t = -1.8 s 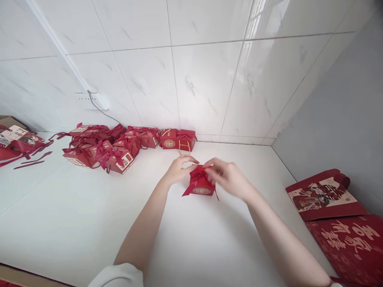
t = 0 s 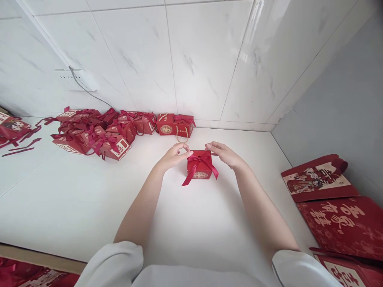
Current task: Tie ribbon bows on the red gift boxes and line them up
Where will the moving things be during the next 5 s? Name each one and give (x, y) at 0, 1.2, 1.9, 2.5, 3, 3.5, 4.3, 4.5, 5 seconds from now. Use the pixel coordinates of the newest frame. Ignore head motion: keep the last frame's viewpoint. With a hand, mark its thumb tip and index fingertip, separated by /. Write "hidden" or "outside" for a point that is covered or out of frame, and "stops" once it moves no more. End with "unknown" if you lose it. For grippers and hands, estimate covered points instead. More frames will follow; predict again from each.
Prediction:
red gift box with ribbon bow and gold emblem: (200, 165) (200, 168) (198, 167) (193, 153) (194, 156) (193, 155) (195, 159) (193, 160) (196, 150)
left hand: (193, 152)/(190, 154) (199, 161)/(198, 160) (183, 155)/(185, 148) (186, 161)/(184, 145) (191, 167)/(188, 153) (187, 160)/(188, 151) (188, 167)/(188, 147) (186, 168)/(187, 147) (187, 155)/(187, 144)
right hand: (208, 146)/(206, 152) (202, 148)/(202, 156) (214, 142)/(206, 147) (207, 155)/(205, 150) (205, 156)/(202, 146) (200, 159)/(205, 141) (201, 163)/(201, 144) (200, 164)/(200, 144) (206, 150)/(201, 143)

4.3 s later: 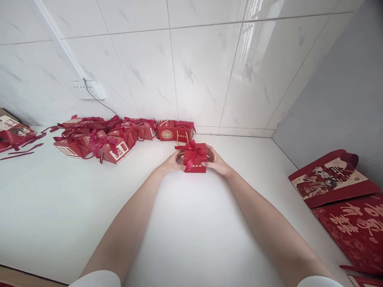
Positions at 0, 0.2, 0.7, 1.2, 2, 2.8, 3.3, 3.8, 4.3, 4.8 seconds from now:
red gift box with ribbon bow and gold emblem: (195, 158) (193, 159) (195, 149) stops
left hand: (188, 169)/(188, 149) (186, 170)/(187, 150) (187, 156)/(187, 147) (187, 154)/(189, 148) (186, 156)/(186, 146) (185, 153)/(186, 145) (183, 152)/(185, 150) (183, 152)/(185, 150) (192, 159)/(183, 143) (186, 152)/(190, 149)
right hand: (201, 164)/(201, 146) (200, 165)/(200, 145) (207, 150)/(201, 145) (207, 150)/(207, 143) (204, 154)/(209, 141) unknown

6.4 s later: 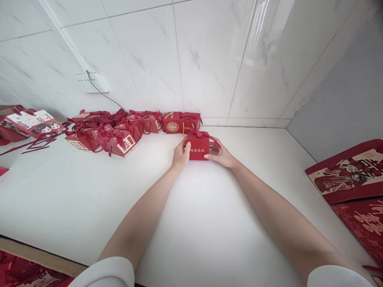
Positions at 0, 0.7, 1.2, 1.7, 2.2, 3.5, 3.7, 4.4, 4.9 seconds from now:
red gift box with ribbon bow and gold emblem: (197, 147) (197, 148) (199, 145) (204, 140) (205, 141) (203, 140) (201, 138) (187, 134) (189, 135)
left hand: (189, 142)/(192, 139) (189, 141)/(191, 138) (187, 141)/(191, 136) (194, 146)/(194, 137) (192, 146)/(194, 137) (189, 142)/(195, 148) (188, 139)/(197, 145) (174, 135)/(190, 138) (175, 135)/(191, 140)
right hand: (206, 156)/(208, 136) (206, 157)/(209, 135) (209, 149)/(207, 136) (215, 141)/(208, 137) (219, 141)/(208, 138) (209, 148)/(211, 134) (204, 152)/(205, 137) (212, 146)/(212, 142) (212, 147)/(210, 148)

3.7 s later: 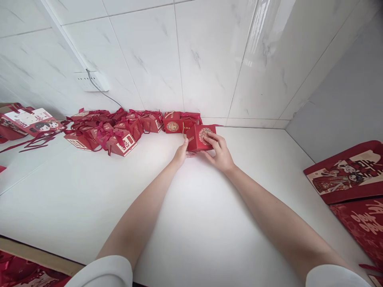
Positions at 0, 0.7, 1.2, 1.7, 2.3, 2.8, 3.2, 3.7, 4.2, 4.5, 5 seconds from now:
red gift box with ribbon bow and gold emblem: (200, 138) (187, 133) (188, 134) (204, 143) (200, 138) (201, 140) (200, 147) (202, 146) (202, 145) (202, 144) (200, 139)
left hand: (188, 139)/(196, 144) (174, 135)/(190, 138) (175, 135)/(191, 140) (197, 153)/(198, 140) (190, 143)/(195, 141) (192, 144)/(195, 139) (192, 160)/(194, 138) (197, 154)/(191, 133) (194, 153)/(191, 133) (195, 153)/(191, 133) (190, 143)/(192, 139)
right hand: (204, 152)/(205, 137) (211, 146)/(212, 142) (212, 147)/(210, 148) (209, 148)/(206, 136) (211, 143)/(207, 135) (210, 144)/(208, 136) (208, 159)/(204, 137) (211, 158)/(212, 130) (208, 156)/(211, 131) (207, 156)/(208, 135) (209, 147)/(207, 136)

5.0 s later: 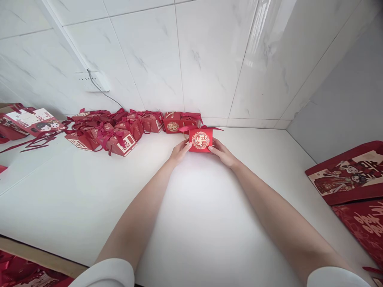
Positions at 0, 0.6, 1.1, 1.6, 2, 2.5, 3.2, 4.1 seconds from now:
red gift box with ribbon bow and gold emblem: (200, 140) (198, 140) (202, 137) (198, 145) (196, 139) (175, 130) (182, 131) (201, 156)
left hand: (191, 143)/(193, 139) (195, 153)/(194, 144) (192, 148)/(191, 138) (196, 157)/(186, 133) (189, 144)/(183, 134) (160, 135)/(173, 132) (169, 136)/(186, 138) (177, 134)/(191, 120)
right hand: (210, 147)/(207, 136) (210, 145)/(208, 136) (215, 142)/(206, 137) (207, 149)/(206, 139) (211, 144)/(206, 143) (207, 147)/(205, 148) (207, 148)/(204, 150) (225, 138)/(216, 142)

